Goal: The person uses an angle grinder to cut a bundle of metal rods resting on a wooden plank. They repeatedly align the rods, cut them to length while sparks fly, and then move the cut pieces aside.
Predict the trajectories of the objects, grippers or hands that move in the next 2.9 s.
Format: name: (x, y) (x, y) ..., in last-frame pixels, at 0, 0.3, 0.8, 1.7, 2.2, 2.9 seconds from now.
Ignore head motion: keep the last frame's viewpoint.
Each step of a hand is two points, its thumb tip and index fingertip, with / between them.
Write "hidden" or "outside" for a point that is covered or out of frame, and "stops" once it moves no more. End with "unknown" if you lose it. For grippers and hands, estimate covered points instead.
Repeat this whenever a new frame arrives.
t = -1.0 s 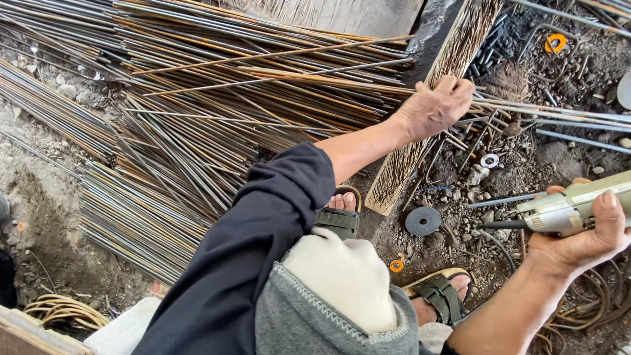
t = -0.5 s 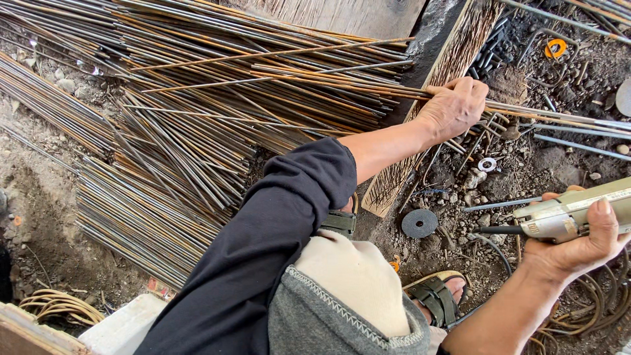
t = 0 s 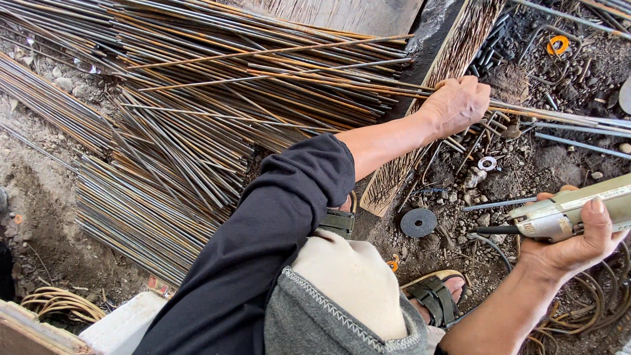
pale green angle grinder: (586, 209) (583, 207) (591, 209) outside (503, 143) (444, 140)
bundle of long rusty metal rods: (473, 103) (471, 103) (470, 102) (427, 107) (426, 113) (444, 115)
left hand: (475, 94)/(470, 93) (474, 99)/(470, 102) (468, 100)/(470, 107) (399, 104)/(387, 108) (352, 104)/(334, 99) (359, 103)/(332, 101)
right hand: (590, 208)/(619, 194) (587, 206)/(619, 192) (590, 208)/(622, 196) (609, 210)/outside (453, 187)/(495, 155) (413, 182)/(453, 154)

